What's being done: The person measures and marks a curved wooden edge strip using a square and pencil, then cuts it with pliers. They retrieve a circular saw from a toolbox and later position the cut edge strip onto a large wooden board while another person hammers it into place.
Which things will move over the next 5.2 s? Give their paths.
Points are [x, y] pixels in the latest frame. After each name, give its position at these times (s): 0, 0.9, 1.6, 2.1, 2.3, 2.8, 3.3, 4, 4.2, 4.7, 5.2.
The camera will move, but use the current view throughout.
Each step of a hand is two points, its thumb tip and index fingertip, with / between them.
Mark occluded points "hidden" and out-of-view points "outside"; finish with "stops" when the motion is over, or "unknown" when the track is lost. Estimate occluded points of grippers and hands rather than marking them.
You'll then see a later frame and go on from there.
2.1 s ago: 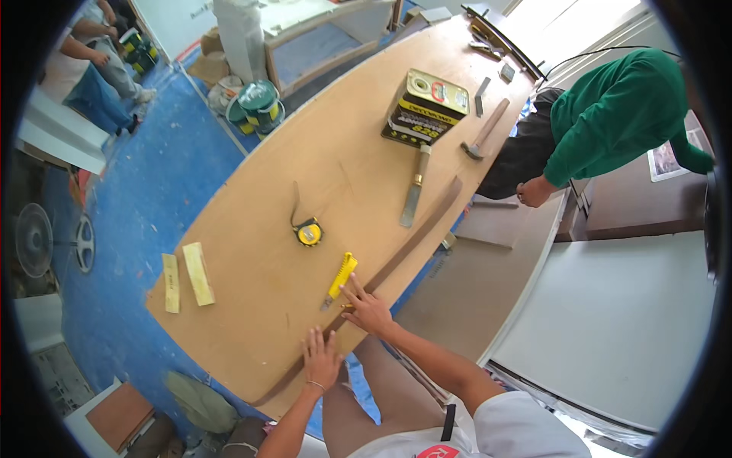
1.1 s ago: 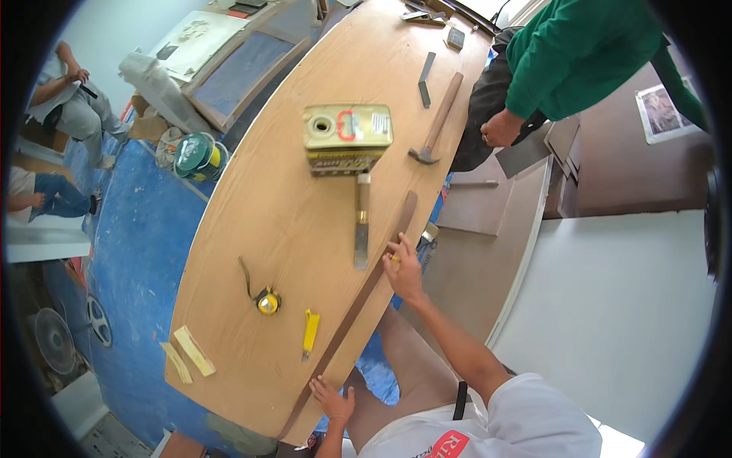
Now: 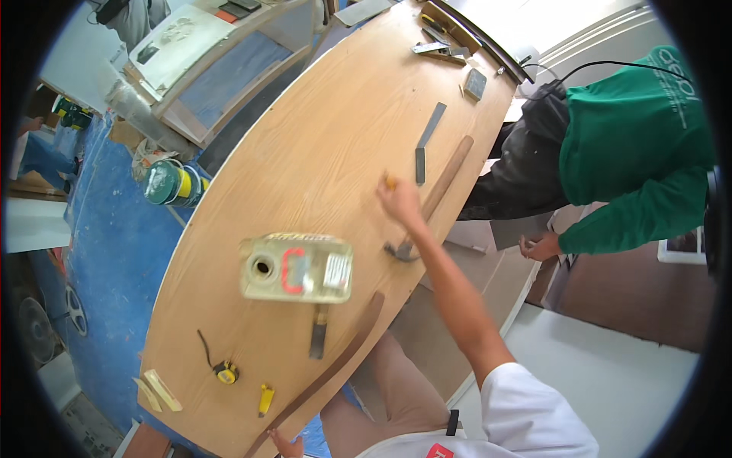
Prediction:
brown edge banding strip: [332, 371] [341, 396] [286, 411] [281, 416] [277, 418] [265, 435] [264, 437] [270, 431] [271, 430] [278, 427] [280, 426]
yellow pencil: [391, 183] hidden hidden [287, 414] [289, 412] [283, 427] [284, 447] [268, 439] [273, 442] [281, 441] [281, 442]
metal try square: [424, 141] [424, 141] [285, 404] [267, 384] [272, 385] [265, 397] [258, 417] [262, 420] [259, 419] [261, 424] outside
left hand: [298, 436]/[273, 425] [305, 443]/[281, 426] [313, 437]/[292, 420] [310, 439]/[293, 426] [306, 441]/[292, 428] [281, 453]/[258, 445] [275, 452]/[259, 441] [270, 446]/[258, 439] [271, 446]/[256, 439] [259, 444]/[234, 434] outside
right hand: [379, 186]/[382, 183] [420, 54]/[417, 55] [320, 451]/[326, 452] [279, 415]/[281, 413] [280, 413]/[280, 411] [274, 427]/[280, 427] [281, 450]/[284, 446] [271, 437]/[257, 434] [272, 437]/[258, 435] [282, 434]/[264, 435] [279, 435]/[264, 435]

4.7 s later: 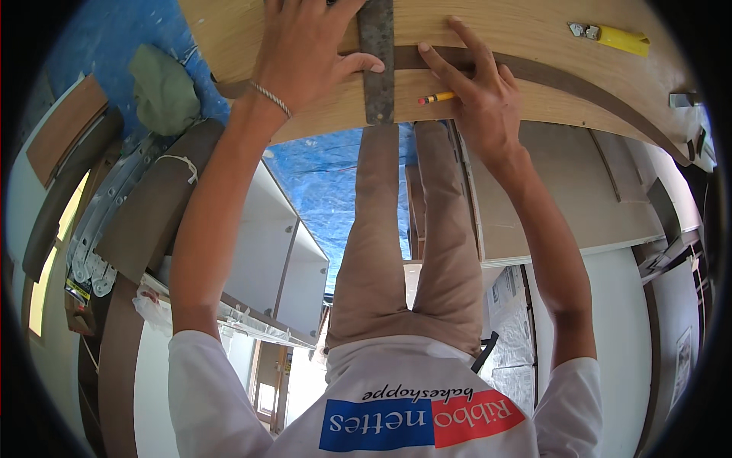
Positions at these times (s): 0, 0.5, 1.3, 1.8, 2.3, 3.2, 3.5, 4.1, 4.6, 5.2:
brown edge banding strip: [520, 68] [522, 68] [523, 69] [523, 69] [534, 69] [549, 72] [548, 72] [549, 73] [551, 72] [529, 66]
yellow pencil: [439, 97] [436, 97] [437, 96] [436, 95] [449, 95] [459, 96] [460, 95] [460, 97] [482, 117] [464, 69]
metal try square: [376, 40] [317, 129] [376, 68] [384, 96] [389, 99] stops
left hand: [367, 63]/outside [303, 166]/[280, 178] [379, 144]/[395, 103] [383, 115]/[389, 67] [384, 119]/[392, 68] [398, 119]/[387, 66] stops
right hand: [451, 86]/[423, 49] [442, 82]/[423, 50] [450, 89]/[426, 46] [451, 90]/[423, 46] [460, 80]/[426, 43] [465, 80]/[431, 44] [464, 78]/[429, 43] [465, 82]/[430, 44] [468, 83]/[449, 44] [423, 56]/[430, 48]

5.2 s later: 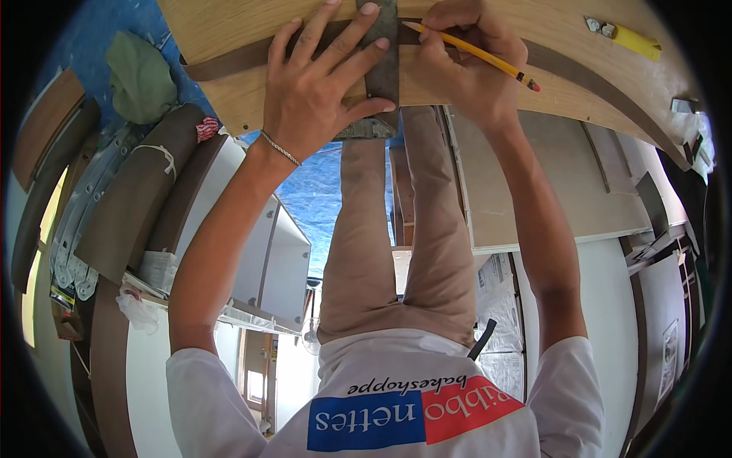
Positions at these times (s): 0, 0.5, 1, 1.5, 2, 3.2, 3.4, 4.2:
brown edge banding strip: [543, 57] [540, 56] [535, 54] [535, 54] [538, 55] [561, 59] [563, 94] [527, 93]
yellow pencil: [475, 53] [469, 51] [464, 77] [460, 60] [466, 68] [377, 123] [430, 136] hidden
metal try square: [383, 80] [380, 79] [386, 80] [390, 80] [388, 87] [398, 92] [466, 115] hidden
left hand: [393, 104]/[384, 47] [392, 106]/[385, 49] [398, 101]/[370, 48] [399, 99]/[369, 45] [396, 101]/[375, 45] [364, 80]/[362, 39] [381, 83]/[392, 44] [359, 61]/[390, 43]
right hand: [428, 35]/[438, 26] [425, 28]/[439, 23] [421, 52]/[433, 52] [422, 34]/[434, 34] [421, 45]/[435, 44] [354, 113]/[372, 104] [410, 124]/[426, 116] [658, 67]/[650, 67]

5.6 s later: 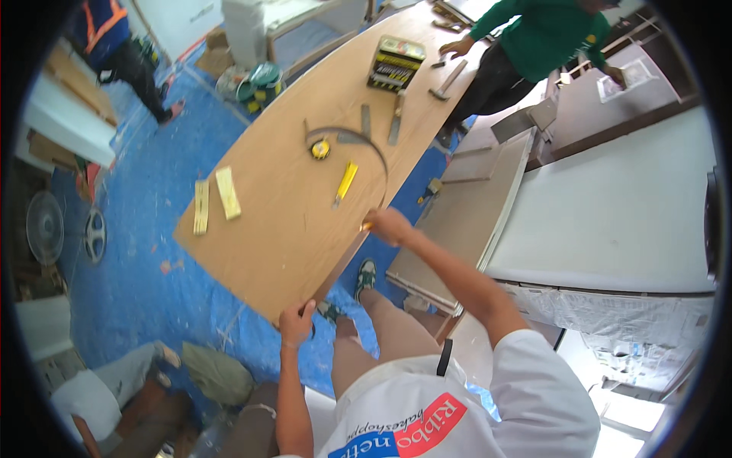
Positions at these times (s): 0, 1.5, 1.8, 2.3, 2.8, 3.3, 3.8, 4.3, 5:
brown edge banding strip: [383, 189] [340, 383] [408, 404] [386, 395] [322, 329] [325, 315] hidden hidden hidden
left hand: [311, 303]/[310, 305] [311, 435]/[308, 436] [374, 429]/[359, 435] [346, 405]/[342, 401] [332, 365]/[330, 362] [341, 343]/[338, 332] [386, 400]/[382, 396] [532, 417]/[531, 415] outside
right hand: [368, 231]/[365, 226] [409, 299]/[411, 295] [432, 403]/[430, 400] [418, 408]/[424, 394] [351, 357]/[348, 351] [373, 367]/[374, 361] [490, 425]/[488, 424] [530, 455]/[532, 449] outside

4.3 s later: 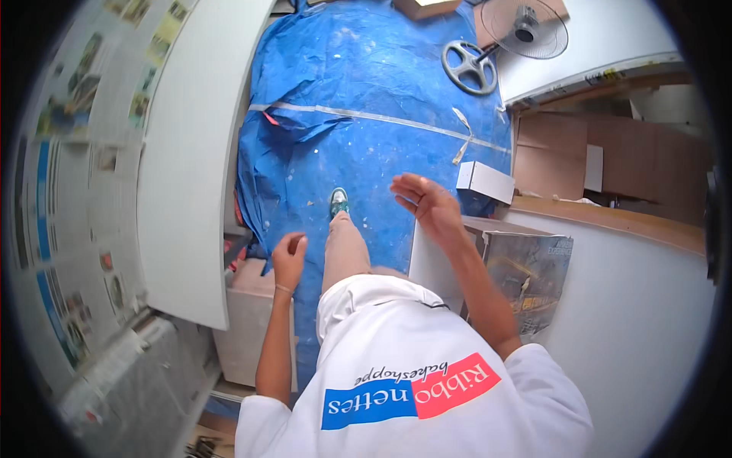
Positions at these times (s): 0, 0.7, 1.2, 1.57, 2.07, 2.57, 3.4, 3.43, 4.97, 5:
wooden toolbox with hinged lid: [428, 6] [428, 6] [428, 6] [426, 5] [427, 1] [437, 7] [440, 0] [441, 0] outside outside
yellow-handled tin snips: hidden hidden hidden hidden [429, 3] [429, 3] [430, 3] [430, 6] outside outside
left hand: [303, 238]/[303, 235] outside outside outside outside outside [421, 5]/[420, 4] [422, 8]/[419, 7] outside outside
right hand: [426, 171]/[402, 172] outside outside outside/[430, 3] outside outside outside outside outside outside

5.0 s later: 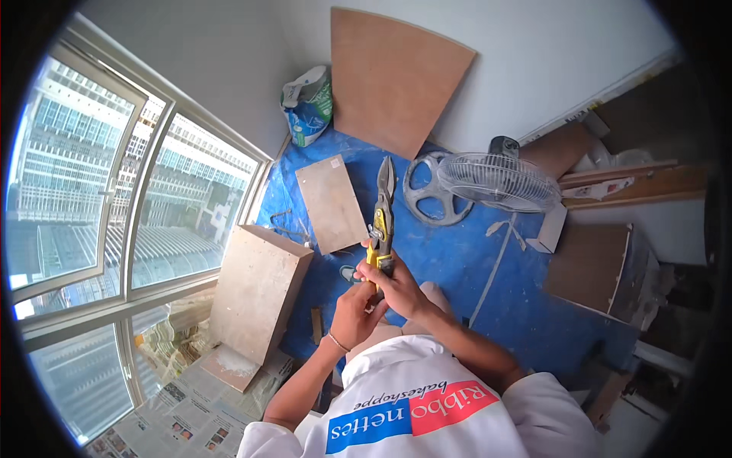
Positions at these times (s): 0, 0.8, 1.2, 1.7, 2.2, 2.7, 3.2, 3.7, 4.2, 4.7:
brown edge banding strip: hidden hidden [581, 347] [581, 347] [581, 347] [581, 347] [581, 347] [581, 351] [606, 353] [607, 362]
yellow-handled tin snips: [382, 223] [592, 368] [601, 382] [609, 395] [629, 374] [621, 379] [599, 377] [597, 377] [601, 367] [605, 383]
left hand: [378, 307]/[373, 300] [586, 370]/[595, 362] [600, 380]/[603, 378] [610, 391]/[612, 389] [627, 375]/[627, 371] [628, 376]/[629, 372] [597, 337]/[596, 332] [587, 336]/[586, 335] [610, 346]/[611, 346] [611, 354]/[612, 352]
right hand: [355, 275]/[352, 249] [573, 380]/[574, 374] [592, 377]/[590, 375] [606, 385]/[604, 385] [626, 374]/[625, 374] [622, 375]/[621, 375] [598, 380]/[597, 381] [598, 375]/[595, 380] [603, 365]/[600, 364] [606, 383]/[604, 379]

